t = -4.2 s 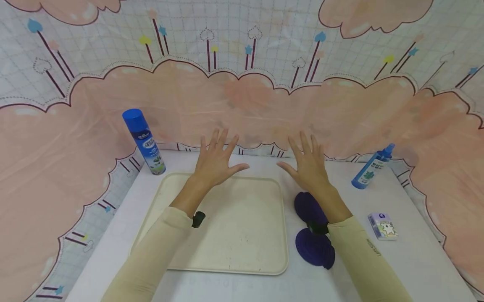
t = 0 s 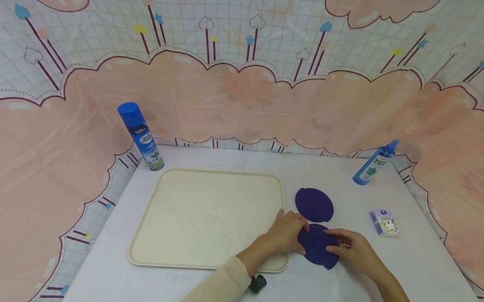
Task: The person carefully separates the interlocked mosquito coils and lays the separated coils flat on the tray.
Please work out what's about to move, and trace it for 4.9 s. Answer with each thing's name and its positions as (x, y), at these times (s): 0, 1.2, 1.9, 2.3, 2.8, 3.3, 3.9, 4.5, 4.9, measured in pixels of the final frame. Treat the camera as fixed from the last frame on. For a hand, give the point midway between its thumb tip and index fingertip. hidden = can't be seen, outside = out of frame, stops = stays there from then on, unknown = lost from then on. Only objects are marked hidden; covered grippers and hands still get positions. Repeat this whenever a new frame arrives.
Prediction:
purple spiral mosquito coil: (318, 245) (303, 205) (264, 160) (247, 153) (250, 158) (251, 159) (253, 162) stops
purple spiral mosquito coil: (318, 245) (303, 205) (264, 160) (247, 153) (250, 158) (251, 159) (253, 162) stops
left hand: (301, 243) (284, 202) (245, 164) (228, 159) (230, 164) (232, 165) stops
right hand: (320, 239) (304, 200) (277, 160) (259, 158) (262, 159) (263, 160) (264, 164) stops

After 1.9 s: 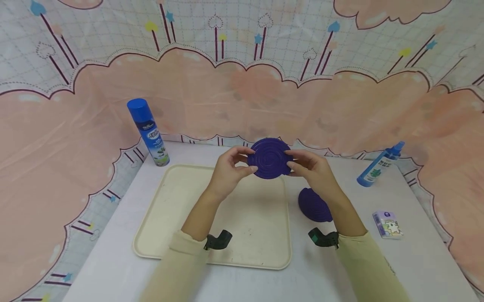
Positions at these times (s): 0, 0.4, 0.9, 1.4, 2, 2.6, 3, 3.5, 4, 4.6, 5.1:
purple spiral mosquito coil: (269, 158) (252, 151) (255, 156) (256, 157) (258, 160) (258, 161) (258, 162) (258, 163) (263, 167) (261, 166) (260, 163)
purple spiral mosquito coil: (269, 158) (252, 151) (255, 156) (256, 157) (258, 160) (259, 161) (260, 162) (260, 163) (264, 166) (263, 165) (262, 163)
left hand: (250, 161) (233, 156) (235, 162) (236, 163) (238, 164) (238, 163) (239, 163) (239, 165) (243, 169) (242, 168) (241, 165)
right hand: (282, 158) (264, 157) (267, 158) (268, 158) (269, 162) (270, 164) stops

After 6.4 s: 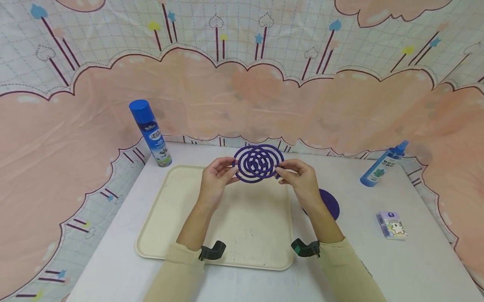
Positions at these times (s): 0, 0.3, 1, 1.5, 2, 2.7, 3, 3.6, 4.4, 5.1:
purple spiral mosquito coil: (252, 164) (242, 165) (217, 169) (208, 176) (206, 183) (206, 185) stops
purple spiral mosquito coil: (266, 161) (270, 160) (269, 167) (261, 182) (259, 187) (257, 189) stops
left hand: (231, 164) (222, 165) (197, 170) (189, 175) (188, 182) (189, 190) (189, 190) (189, 190) (188, 188) (210, 171)
right hand: (272, 167) (276, 166) (275, 172) (266, 182) (263, 188) (262, 190) (262, 191) (261, 192) (261, 189) (278, 177)

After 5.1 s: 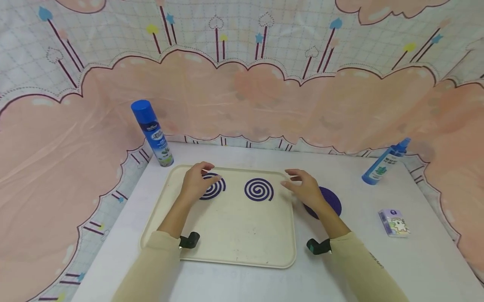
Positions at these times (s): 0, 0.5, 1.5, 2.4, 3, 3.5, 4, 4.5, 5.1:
purple spiral mosquito coil: (324, 203) (324, 203) (324, 203) (324, 204) (324, 203) (323, 203) (321, 199) (317, 193) (304, 174)
purple spiral mosquito coil: (324, 203) (324, 203) (324, 203) (324, 204) (324, 203) (323, 203) (321, 199) (317, 193) (304, 174)
left hand: (212, 171) (240, 170) (297, 187) (308, 202) (307, 204) (307, 204) (305, 201) (299, 193) (285, 175)
right hand: (279, 176) (294, 178) (327, 190) (328, 201) (329, 199) (329, 200) (330, 196) (326, 190) (313, 173)

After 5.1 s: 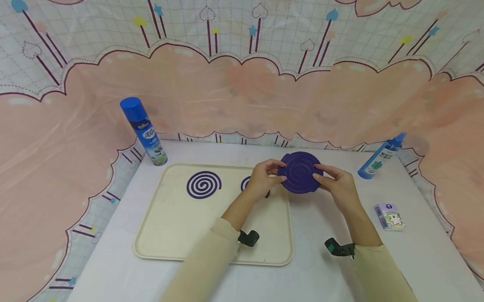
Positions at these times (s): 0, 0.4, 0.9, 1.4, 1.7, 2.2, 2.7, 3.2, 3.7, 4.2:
purple spiral mosquito coil: (300, 172) (287, 163) (266, 152) (254, 155) (254, 157) (254, 157) (255, 160) stops
purple spiral mosquito coil: (300, 172) (287, 163) (266, 152) (254, 155) (254, 157) (254, 157) (255, 160) stops
left hand: (281, 172) (266, 164) (245, 155) (232, 157) (231, 159) stops
right hand: (309, 170) (296, 159) (278, 151) (268, 154) (267, 155) (268, 155) (267, 158) (268, 158) stops

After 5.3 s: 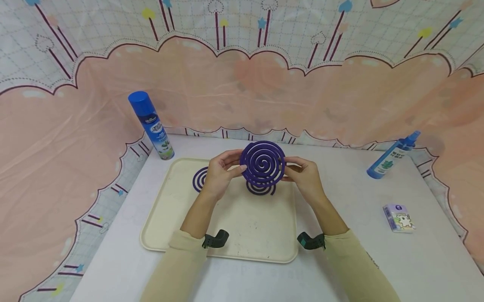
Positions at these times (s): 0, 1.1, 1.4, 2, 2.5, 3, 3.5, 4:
purple spiral mosquito coil: (262, 163) (262, 167) (263, 167) (262, 169) (256, 167) (246, 165) (229, 169) (209, 181)
purple spiral mosquito coil: (264, 163) (265, 166) (267, 166) (268, 166) (272, 163) (277, 162) (283, 168) (289, 183)
left hand: (240, 159) (241, 162) (242, 162) (241, 164) (235, 160) (225, 163) (207, 166) (188, 183)
right hand: (275, 163) (276, 166) (278, 164) (279, 165) (282, 165) (287, 163) (294, 170) (297, 187)

